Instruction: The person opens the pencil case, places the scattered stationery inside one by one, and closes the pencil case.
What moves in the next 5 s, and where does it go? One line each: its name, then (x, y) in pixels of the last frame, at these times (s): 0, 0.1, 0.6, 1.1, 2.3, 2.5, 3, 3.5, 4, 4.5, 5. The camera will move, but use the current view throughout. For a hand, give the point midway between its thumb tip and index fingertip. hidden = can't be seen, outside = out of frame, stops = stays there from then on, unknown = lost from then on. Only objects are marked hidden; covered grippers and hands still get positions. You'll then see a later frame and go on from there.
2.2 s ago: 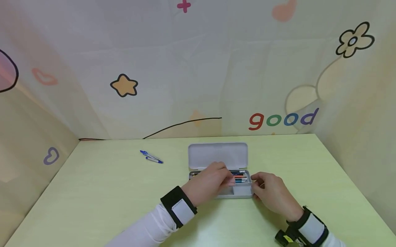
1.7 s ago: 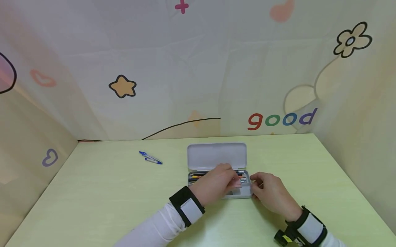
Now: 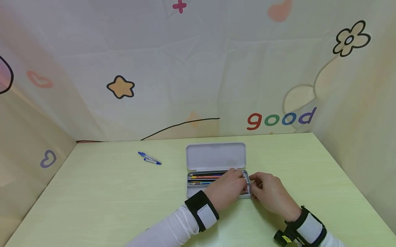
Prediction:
left hand: (244, 184) (244, 183) (245, 183) (235, 181) (183, 161) (173, 158) (159, 155) (157, 155) (158, 159) (157, 161) (157, 162)

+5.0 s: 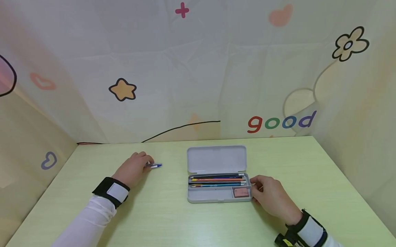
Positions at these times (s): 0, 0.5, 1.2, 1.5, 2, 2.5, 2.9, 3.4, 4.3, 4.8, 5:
blue and silver drawing compass: (150, 165) (153, 168) (164, 175) (171, 179) (181, 184) (192, 187) (200, 189) (208, 191) (215, 193) (218, 193) (219, 193)
left hand: (157, 165) (159, 167) (170, 174) (176, 177) (185, 181) (194, 184) (202, 185) (210, 187) (217, 188) stops

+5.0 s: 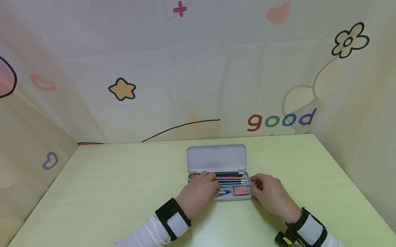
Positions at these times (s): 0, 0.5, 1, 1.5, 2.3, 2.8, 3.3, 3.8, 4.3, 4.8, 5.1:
blue and silver drawing compass: (219, 192) (220, 193) (207, 191) stops
left hand: (220, 188) (219, 189) (215, 182) (206, 174) (185, 152) (187, 147) (191, 152) (189, 151) (188, 148) (189, 149) (191, 152)
right hand: (249, 180) (249, 180) (249, 180) (249, 176) (246, 154) (245, 144) (244, 148) stops

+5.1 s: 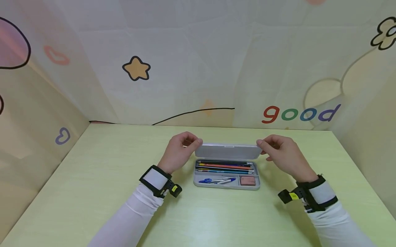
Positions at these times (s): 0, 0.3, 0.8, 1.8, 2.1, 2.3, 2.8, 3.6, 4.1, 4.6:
left hand: (203, 141) (206, 145) (208, 154) (211, 164) (212, 166) (212, 167) stops
right hand: (257, 143) (256, 147) (253, 156) (248, 164) (246, 164) (246, 165) (245, 167) stops

